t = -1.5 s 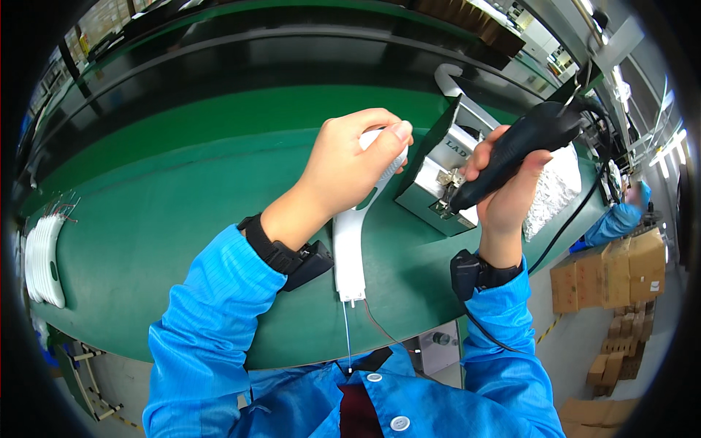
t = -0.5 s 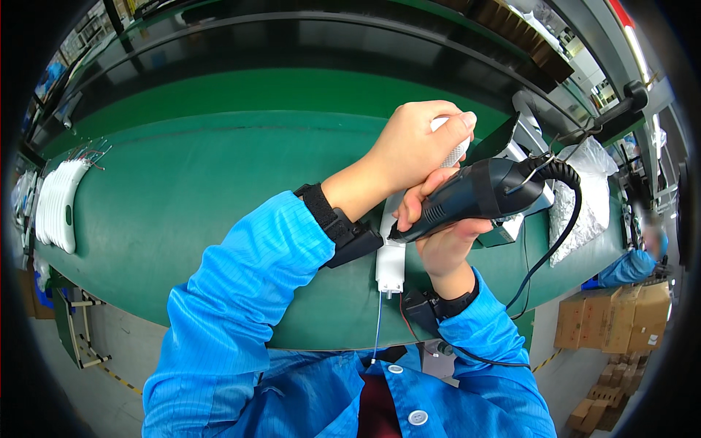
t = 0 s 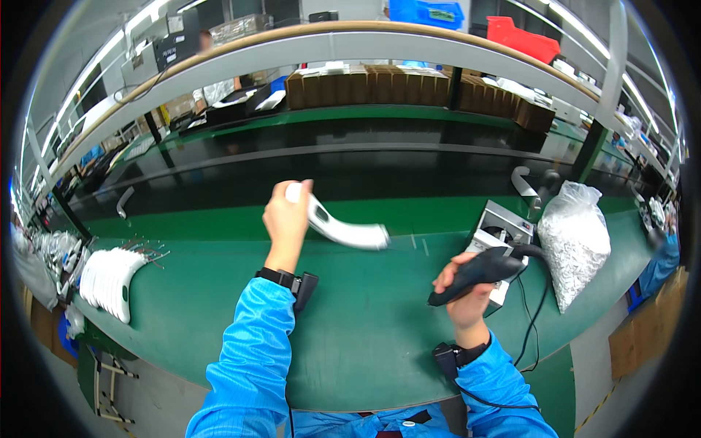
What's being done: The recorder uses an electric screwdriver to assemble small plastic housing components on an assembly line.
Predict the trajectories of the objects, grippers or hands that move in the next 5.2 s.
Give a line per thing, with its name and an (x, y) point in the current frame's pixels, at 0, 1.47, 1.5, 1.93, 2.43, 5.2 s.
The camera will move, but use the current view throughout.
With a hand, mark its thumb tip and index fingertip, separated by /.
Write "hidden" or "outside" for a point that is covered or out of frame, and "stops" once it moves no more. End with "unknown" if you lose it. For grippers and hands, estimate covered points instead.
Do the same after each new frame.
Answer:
black electric screwdriver: (480, 274) (453, 260) stops
curved white plastic housing: (334, 228) (344, 201) stops
left hand: (316, 188)/(302, 190) (379, 257)/(378, 260) (378, 258)/(378, 260) stops
right hand: (493, 295)/(457, 259) (440, 286)/(423, 261) (440, 285)/(423, 261) unknown

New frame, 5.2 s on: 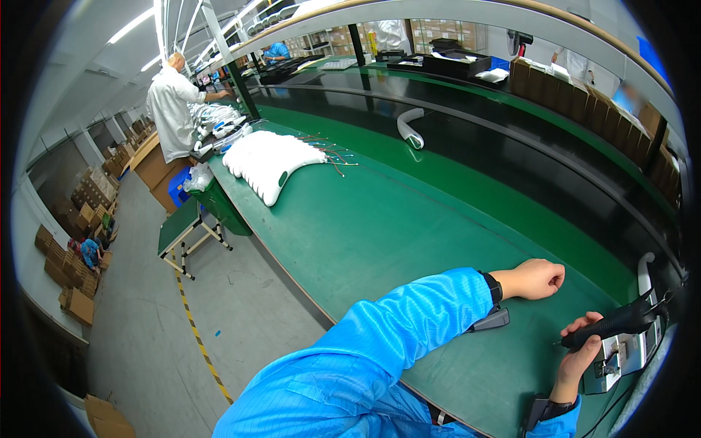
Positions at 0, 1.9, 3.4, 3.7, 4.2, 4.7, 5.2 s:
black electric screwdriver: (613, 324) (624, 338) hidden hidden (633, 358) (617, 355) (612, 349)
curved white plastic housing: (404, 124) (536, 205) (637, 328) (602, 322) (572, 331) (602, 322) (597, 320)
right hand: (598, 338)/(588, 313) (627, 355)/(635, 317) unknown

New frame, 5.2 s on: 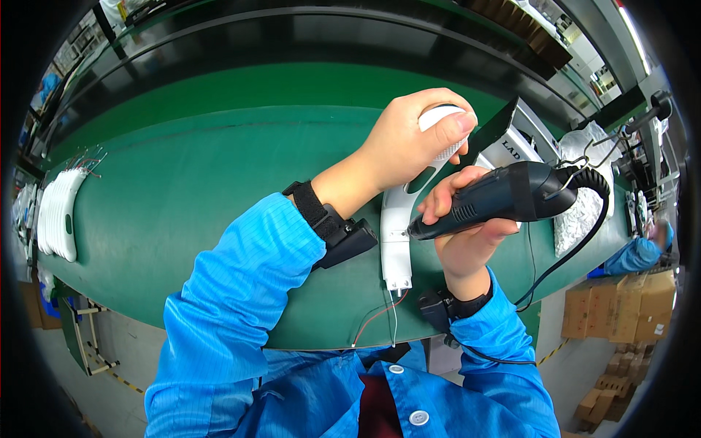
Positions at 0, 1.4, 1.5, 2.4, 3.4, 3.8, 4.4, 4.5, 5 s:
black electric screwdriver: (495, 198) (494, 192) (534, 206) (590, 186) (486, 202) (474, 210) (468, 204) (466, 202) (530, 190)
curved white plastic housing: (396, 210) (391, 214) (385, 210) (412, 218) (387, 215) (355, 255) (322, 284) (326, 286) hidden
left hand: (472, 120)/(473, 125) (461, 110)/(475, 118) (469, 114)/(466, 110) (459, 127)/(474, 131) (475, 117)/(473, 142) (478, 129)/(480, 149) (474, 121)/(471, 146) (475, 125)/(472, 144) (314, 52)/(306, 55)
right hand: (528, 240)/(452, 177) (533, 226)/(459, 170) (576, 251)/(518, 167) (617, 206)/(582, 150) (513, 245)/(438, 174) (497, 235)/(439, 186) (488, 237)/(434, 180) (497, 237)/(439, 180) (556, 213)/(520, 159)

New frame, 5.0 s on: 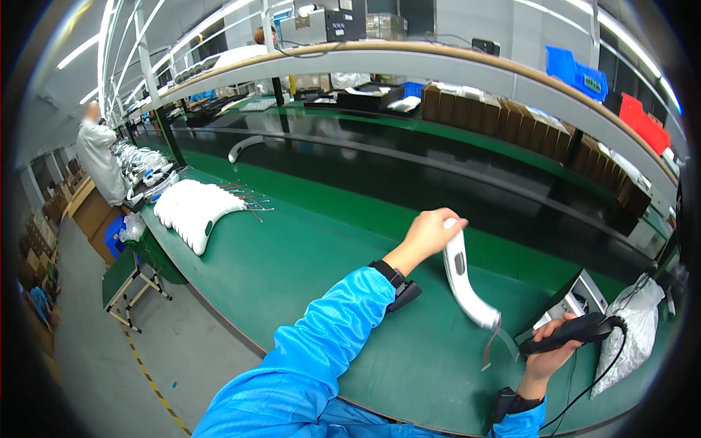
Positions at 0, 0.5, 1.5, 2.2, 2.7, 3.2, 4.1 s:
black electric screwdriver: (567, 333) (558, 329) (545, 328) hidden hidden (543, 330) (543, 330)
curved white plastic housing: (460, 283) (603, 274) stops
curved white plastic housing: (241, 145) (241, 145) (241, 145) (241, 145) (241, 145) (241, 145) (318, 152)
left hand: (462, 224)/(455, 222) (458, 253)/(456, 240) (475, 306)/(477, 305) stops
right hand: (579, 346)/(567, 313) (565, 343)/(551, 313) (554, 339)/(539, 313) unknown

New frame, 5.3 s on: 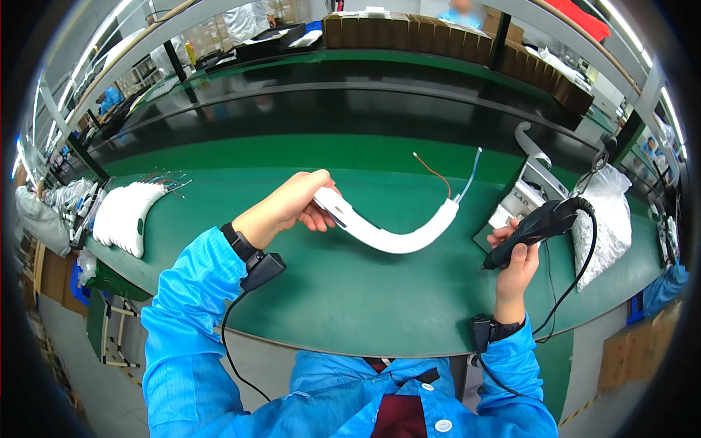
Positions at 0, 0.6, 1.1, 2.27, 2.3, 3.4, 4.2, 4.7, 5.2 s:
black electric screwdriver: (533, 232) (565, 242) (570, 201) (546, 202) (543, 209) (491, 238) (558, 196) (491, 237) (477, 236)
curved white plastic housing: (383, 239) (421, 258) (439, 243) (432, 249) (432, 249) hidden (430, 251) (425, 254) (424, 255)
left hand: (327, 181)/(337, 201) (382, 204)/(382, 190) (460, 184)/(460, 184) (472, 192)/(474, 199) (474, 192)/(475, 199) unknown
right hand: (522, 246)/(512, 222) (582, 245)/(559, 216) (577, 203)/(558, 181) (555, 205)/(532, 190) (554, 213)/(529, 194) (499, 260)/(464, 227) (569, 204)/(546, 183) (518, 258)/(472, 218) (491, 260)/(453, 223)

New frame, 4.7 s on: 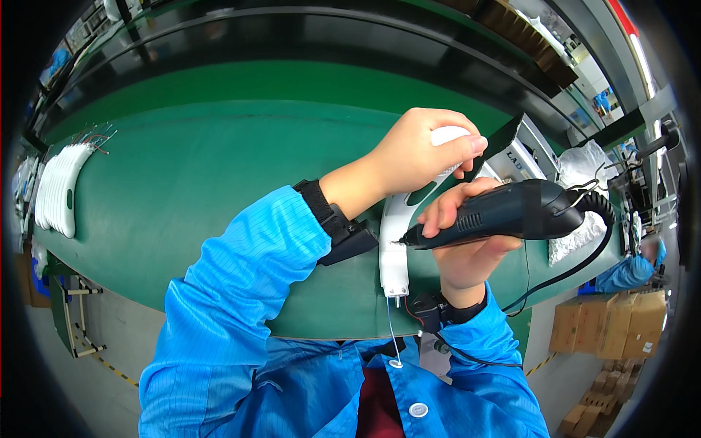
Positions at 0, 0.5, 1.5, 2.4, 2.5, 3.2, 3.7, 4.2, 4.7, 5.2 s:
black electric screwdriver: (495, 215) (478, 212) (461, 213) (503, 197) (509, 195) (500, 195) (493, 194) stops
curved white plastic housing: (395, 219) (394, 221) (410, 210) (103, 151) (104, 153) (101, 170) (100, 172) (88, 181) (58, 177) hidden
left hand: (481, 145)/(477, 155) (482, 151)/(477, 157) (465, 149)/(466, 154) (102, 205)/(92, 193) (109, 203)/(102, 188) (116, 203)/(96, 190) (117, 223)/(95, 201) (97, 224)/(82, 207) (78, 224)/(65, 220) unknown
right hand: (531, 252)/(467, 183) (499, 252)/(439, 185) (461, 253)/(422, 196) (514, 202)/(478, 167) (524, 203)/(489, 170) unknown

